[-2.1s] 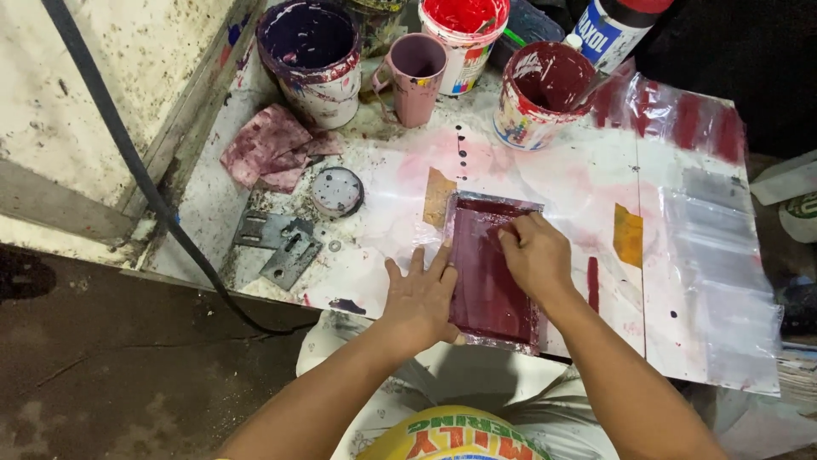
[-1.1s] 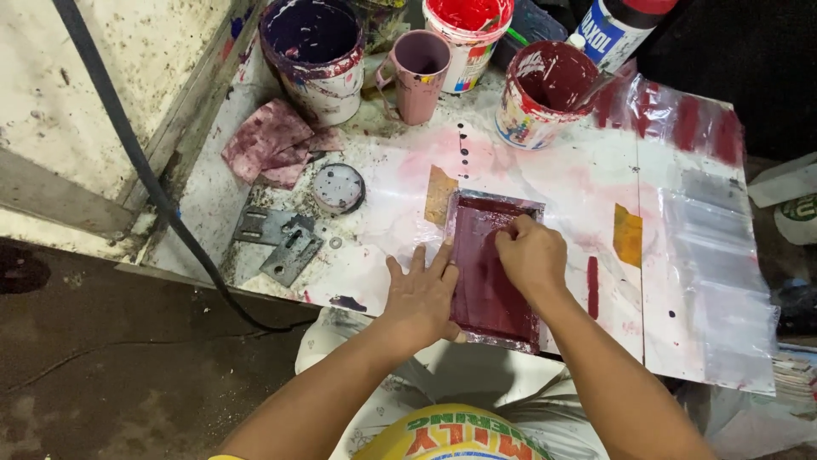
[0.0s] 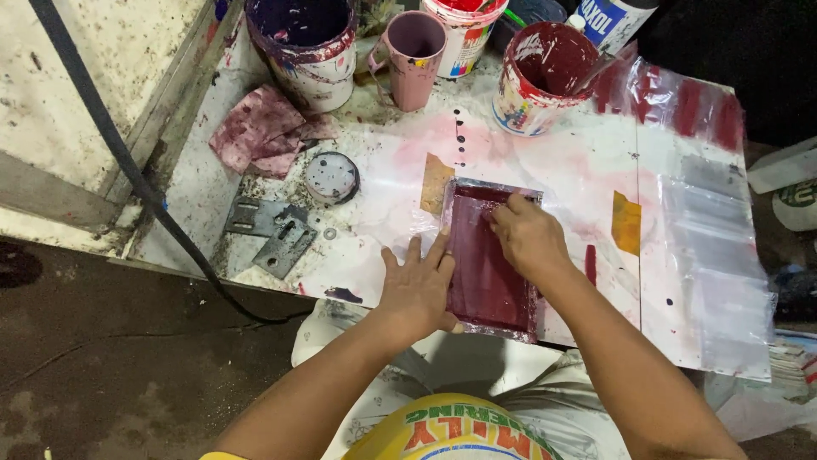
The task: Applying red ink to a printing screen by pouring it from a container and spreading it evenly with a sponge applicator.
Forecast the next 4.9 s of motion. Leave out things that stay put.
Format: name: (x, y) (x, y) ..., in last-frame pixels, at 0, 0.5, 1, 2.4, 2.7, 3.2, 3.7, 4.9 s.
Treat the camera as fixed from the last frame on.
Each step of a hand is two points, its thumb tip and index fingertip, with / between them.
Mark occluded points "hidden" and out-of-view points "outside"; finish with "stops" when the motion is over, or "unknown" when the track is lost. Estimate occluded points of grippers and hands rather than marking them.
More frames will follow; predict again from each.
small orange squeegee: (493, 213) (487, 319) stops
left hand: (453, 328)/(448, 264) (460, 330)/(447, 269) (460, 331)/(447, 265) (463, 326)/(450, 252) (460, 291)/(440, 286) (454, 277)/(442, 248) (430, 261)/(429, 241) (447, 267)/(427, 261)
right hand: (495, 222)/(497, 222) (490, 325)/(495, 333) (491, 328)/(493, 328) (508, 340)/(519, 309) (587, 333)/(586, 318) (638, 308)/(639, 295) (628, 301)/(634, 287) (620, 299)/(618, 284)

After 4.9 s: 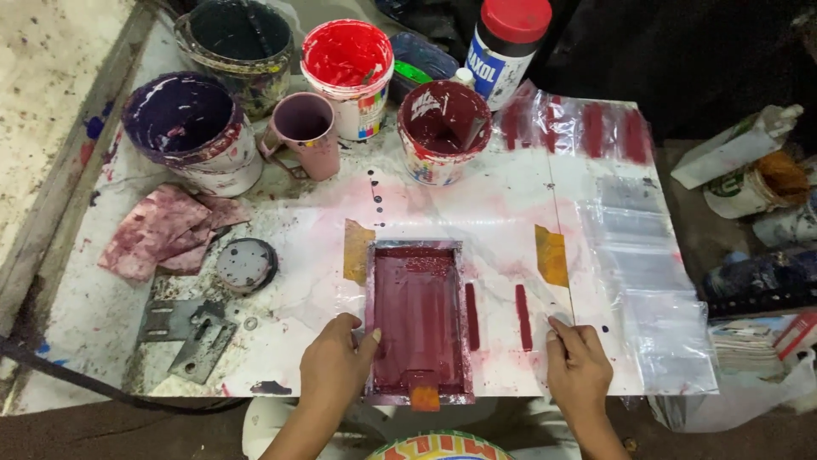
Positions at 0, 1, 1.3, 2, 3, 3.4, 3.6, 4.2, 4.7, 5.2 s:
small red-inked printing screen: (417, 319) (417, 319) (417, 319) (417, 322) (418, 321) (414, 320) (399, 316) (345, 317) (358, 321) (364, 317)
left hand: (375, 335)/(358, 330) (379, 332)/(362, 335) (381, 334)/(362, 340) (379, 336)/(362, 346) (375, 332)/(363, 340) (370, 332)/(364, 340) (355, 333)/(355, 333) (298, 334)/(288, 340) (312, 334)/(300, 347) (318, 331)/(311, 337)
right hand: (555, 336)/(552, 320) (546, 335)/(543, 321) (545, 334)/(543, 320) (542, 332)/(543, 321) (542, 332)/(543, 321) (542, 332)/(544, 321) (542, 333)/(543, 321) (546, 336)/(548, 322) (565, 339)/(570, 321) (453, 394)/(450, 372)

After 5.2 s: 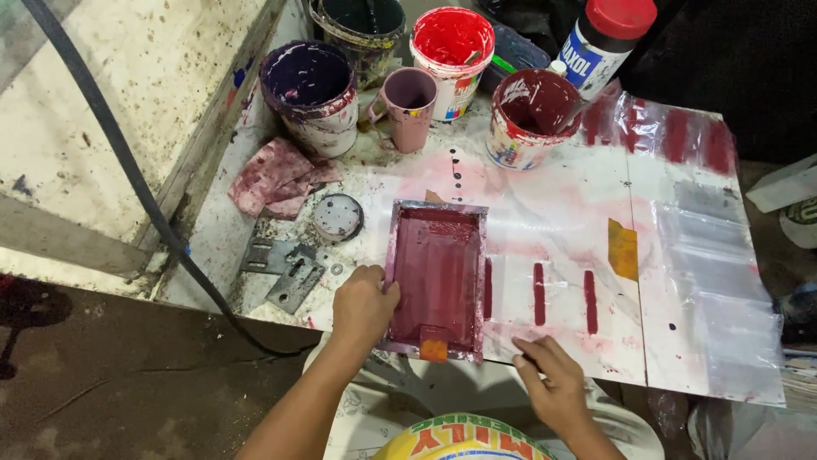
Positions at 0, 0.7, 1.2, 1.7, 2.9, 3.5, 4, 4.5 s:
right hand: (516, 359)/(514, 340) (495, 375)/(491, 351) (491, 380)/(489, 351) (486, 381)/(484, 350) stops

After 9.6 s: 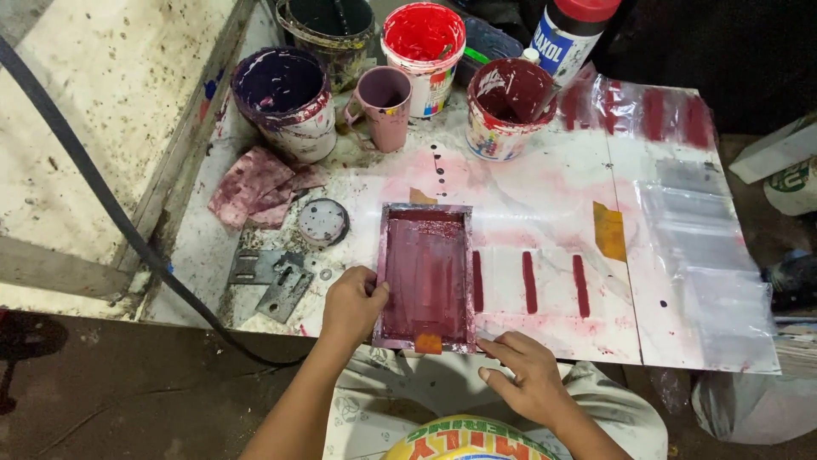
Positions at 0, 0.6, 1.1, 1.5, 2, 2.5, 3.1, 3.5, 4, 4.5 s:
small orange squeegee: (428, 339) (428, 339) (428, 339) (428, 339) (428, 339) (428, 339) (424, 336) (426, 318) (460, 291) (456, 249)
left hand: (383, 284)/(378, 288) (383, 284)/(378, 285) (382, 284)/(376, 285) (381, 286)/(376, 285) (382, 283)/(376, 281) (402, 321)/(378, 274) (406, 346)/(385, 282) (409, 344)/(386, 290) (406, 348)/(385, 288) (406, 348)/(385, 272)
right hand: (481, 368)/(478, 340) (481, 367)/(476, 339) (480, 367)/(477, 340) (480, 368)/(477, 341) (481, 368)/(477, 341) (494, 358)/(488, 333) (432, 347)/(429, 340) (430, 316)/(433, 318) (461, 295)/(462, 289) (466, 256)/(466, 248)

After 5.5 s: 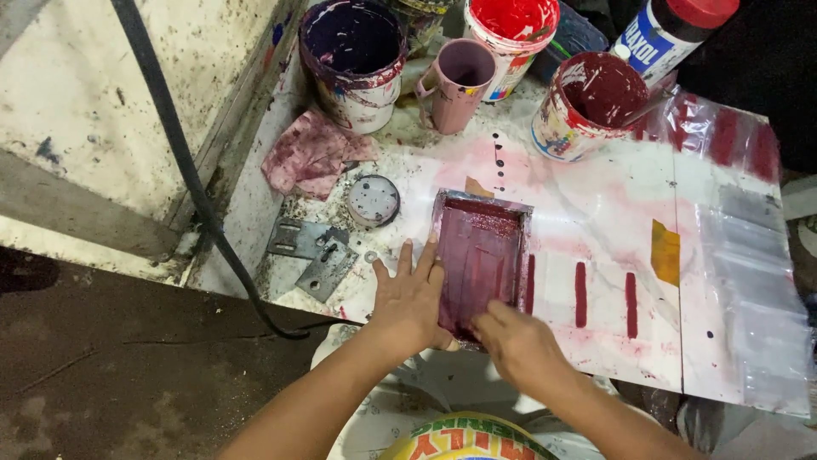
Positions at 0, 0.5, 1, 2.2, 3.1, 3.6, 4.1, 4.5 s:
small orange squeegee: (475, 327) (485, 220) (474, 320) (447, 284) (460, 218) (460, 222) (444, 321) (489, 220)
left hand: (456, 350)/(436, 275) (450, 348)/(437, 268) (445, 348)/(435, 271) (455, 350)/(434, 246) (457, 352)/(436, 247) stops
right hand: (477, 322)/(480, 332) (486, 225)/(488, 220) (477, 322)/(486, 322) (453, 283)/(460, 287) (464, 220)/(467, 219) (460, 227)/(465, 225) (450, 323)/(452, 326) (492, 223)/(493, 217)

